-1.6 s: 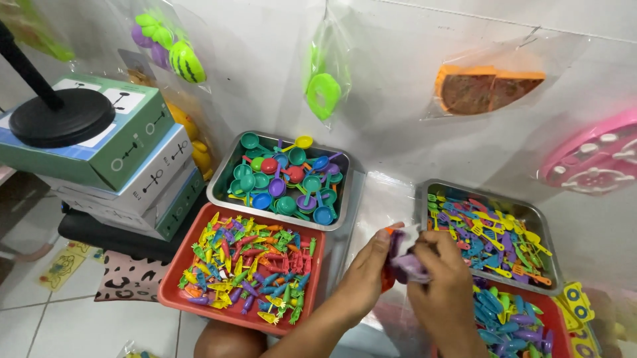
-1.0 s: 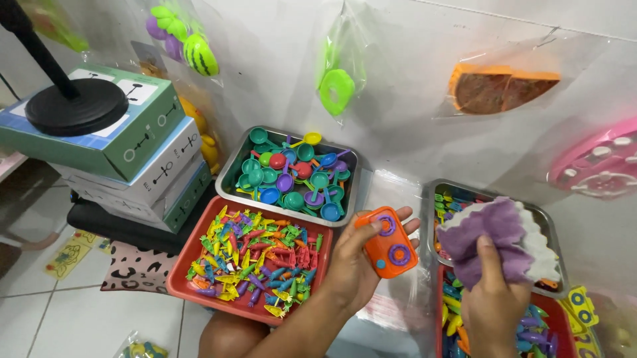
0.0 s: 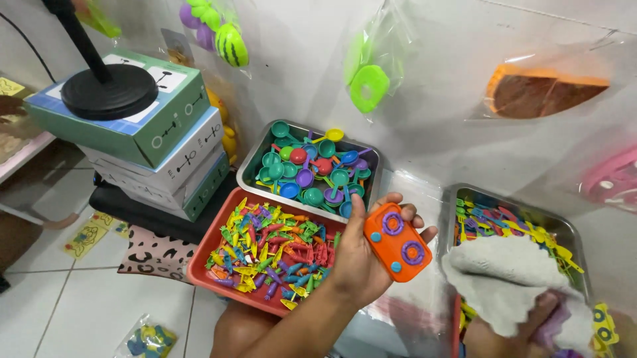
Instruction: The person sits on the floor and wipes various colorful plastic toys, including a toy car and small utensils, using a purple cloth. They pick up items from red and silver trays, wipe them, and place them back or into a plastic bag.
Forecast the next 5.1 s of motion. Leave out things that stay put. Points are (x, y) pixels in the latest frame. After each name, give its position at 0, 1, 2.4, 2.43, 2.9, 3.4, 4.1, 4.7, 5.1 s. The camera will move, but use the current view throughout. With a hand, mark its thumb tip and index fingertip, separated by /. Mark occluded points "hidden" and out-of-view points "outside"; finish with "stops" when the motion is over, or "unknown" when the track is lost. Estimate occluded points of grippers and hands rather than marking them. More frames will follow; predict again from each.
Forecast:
orange toy stove: (397, 242) (414, 249) (382, 245) (382, 244) (395, 259) (437, 265) (419, 289) (418, 281) (418, 281)
purple and white cloth: (518, 286) (423, 278) (409, 276) (409, 276) (425, 283) (521, 261) (600, 278) outside outside
left hand: (353, 194)/(397, 199) (393, 227)/(432, 236) (343, 192)/(382, 192) (344, 191)/(384, 192) (361, 201)/(397, 203) (435, 257)/(438, 238) (421, 281)/(421, 252) (509, 238)/(510, 241) (534, 218)/(530, 213)
right hand: (500, 293)/(532, 275) (406, 280)/(411, 259) (395, 303)/(393, 280) (397, 307)/(396, 283) (420, 275)/(425, 248) (530, 251)/(523, 254) outside/(623, 265) outside outside

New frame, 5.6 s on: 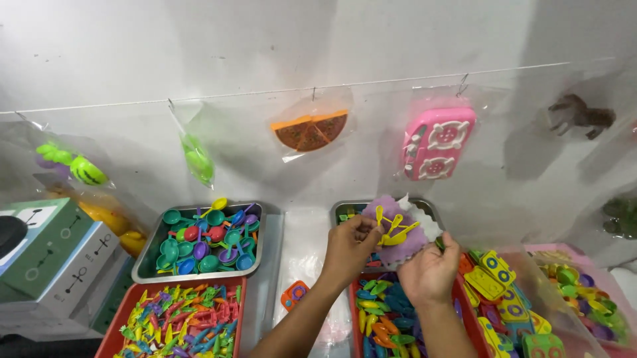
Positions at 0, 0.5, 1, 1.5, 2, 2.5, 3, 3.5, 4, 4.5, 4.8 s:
purple and white cloth: (400, 232) (360, 240) (341, 260) (337, 268) (347, 279) (333, 260) (351, 256) (321, 265) (307, 274) (300, 267) (313, 265)
yellow toy utensil set: (392, 229) (354, 225) (320, 251) (286, 254) (308, 268) (299, 259) (328, 264) (326, 269) (311, 266) (330, 263) (333, 264)
left hand: (380, 232)/(381, 231) (355, 242)/(355, 240) (315, 269)/(313, 254) (284, 258)/(279, 248) (301, 271)/(301, 264) (296, 262)/(294, 256) (300, 264)/(304, 257) (304, 262)/(310, 266) (307, 263)/(308, 268) (286, 254)/(298, 253) (306, 270)/(310, 251)
right hand: (444, 231)/(407, 211) (362, 263)/(364, 233) (337, 261)/(335, 255) (357, 255)/(336, 251) (356, 258)/(352, 273) (350, 248)/(326, 243) (346, 259)/(350, 253) (331, 268)/(352, 239) (318, 266)/(318, 250) (340, 259)/(339, 242) (336, 261)/(334, 239)

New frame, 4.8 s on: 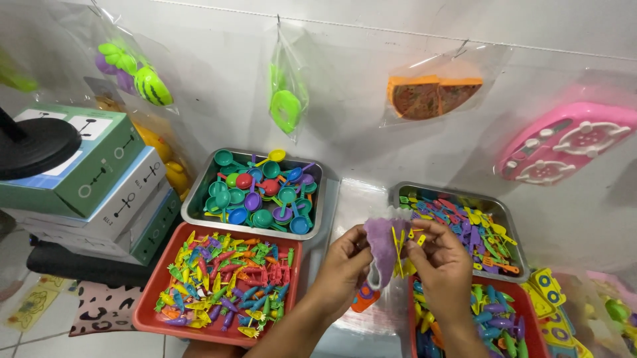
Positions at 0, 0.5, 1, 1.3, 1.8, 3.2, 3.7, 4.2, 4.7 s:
purple and white cloth: (384, 249) (389, 246) (393, 246) (388, 247) (383, 259) (364, 249) (372, 238) (370, 233) (385, 249)
yellow toy utensil set: (405, 252) (408, 249) (408, 241) (406, 250) (413, 263) (388, 247) (397, 254) (397, 251) (406, 276)
left hand: (376, 253)/(382, 231) (365, 240)/(389, 235) (387, 262)/(390, 249) (383, 253)/(378, 262) (380, 249)/(376, 249) (350, 225)/(360, 222) (362, 232)/(366, 224) (359, 226)/(358, 224) (376, 243)/(383, 238)
right hand: (409, 249)/(411, 224) (415, 247)/(422, 232) (416, 246)/(426, 236) (401, 256)/(409, 245) (404, 261)/(401, 240) unknown

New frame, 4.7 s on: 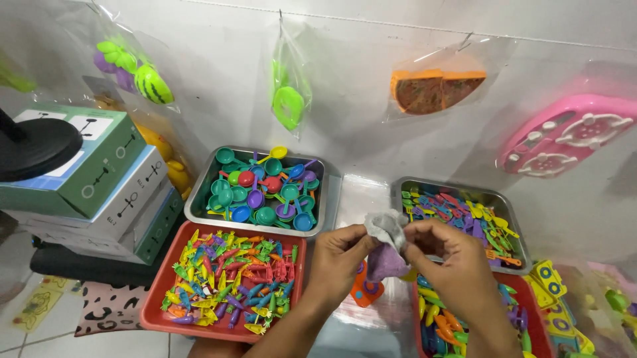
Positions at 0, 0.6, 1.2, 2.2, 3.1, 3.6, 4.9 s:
purple and white cloth: (386, 246) (391, 253) (399, 253) (399, 259) (381, 261) (373, 261) (389, 269)
yellow toy utensil set: (408, 272) (413, 278) (422, 271) (423, 238) (413, 232) (407, 239) (408, 222)
left hand: (377, 240)/(385, 235) (381, 245)/(389, 235) (394, 252)/(395, 246) (391, 248)/(395, 242) (388, 248)/(390, 240) (380, 239)/(383, 236) (387, 255)/(392, 246)
right hand: (406, 253)/(402, 234) (405, 247)/(403, 222) (418, 249)/(408, 232) (430, 222)/(428, 217) (426, 237)/(424, 224) (417, 245)/(419, 234) (439, 227)/(446, 214)

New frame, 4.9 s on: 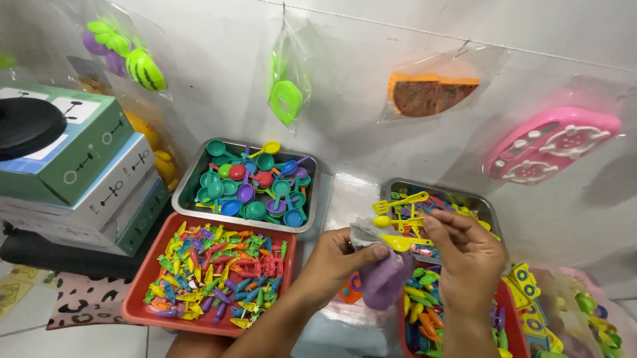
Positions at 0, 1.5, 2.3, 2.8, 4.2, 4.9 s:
purple and white cloth: (381, 266) (360, 235) (355, 232) (368, 245) (377, 251) (378, 254)
yellow toy utensil set: (401, 221) (376, 201) (375, 198) (402, 219) (417, 221) (406, 225)
left hand: (380, 253)/(385, 244) (357, 228)/(363, 222) (355, 223)/(359, 220) (373, 242)/(370, 245) (380, 240)/(376, 252) (380, 242)/(379, 246)
right hand: (432, 227)/(439, 213) (376, 242)/(374, 238) (379, 240)/(374, 234) (405, 242)/(400, 221) (403, 234)/(400, 220) (398, 236)/(397, 228)

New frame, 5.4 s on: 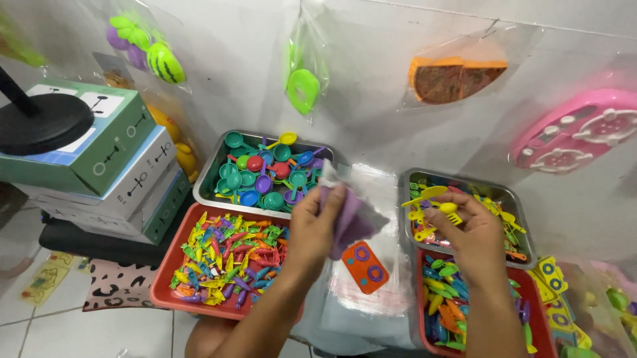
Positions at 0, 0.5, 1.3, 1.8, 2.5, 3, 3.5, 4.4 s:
purple and white cloth: (348, 212) (314, 197) (450, 191) (427, 204) (454, 221) (391, 216) (402, 204) (396, 232)
yellow toy utensil set: (433, 206) (394, 238) (394, 238) (394, 238) (394, 238) (394, 238) (394, 238) hidden
small teal toy pan: (298, 179) hidden hidden hidden (380, 187) (403, 227) (394, 221) (397, 235)
left hand: (345, 185)/(343, 210) (290, 189)/(310, 182) (296, 185)/(291, 185) (283, 171)/(282, 173) (369, 210)/(369, 215) (389, 243)/(387, 242) (380, 240)/(374, 241) (386, 242)/(386, 241)
right hand: (426, 217)/(433, 203) (392, 232)/(396, 211) (470, 199)/(482, 195) (452, 197)/(450, 190) (467, 208)/(468, 204) (426, 227)/(423, 204) (434, 210)/(411, 206) (409, 228)/(401, 230)

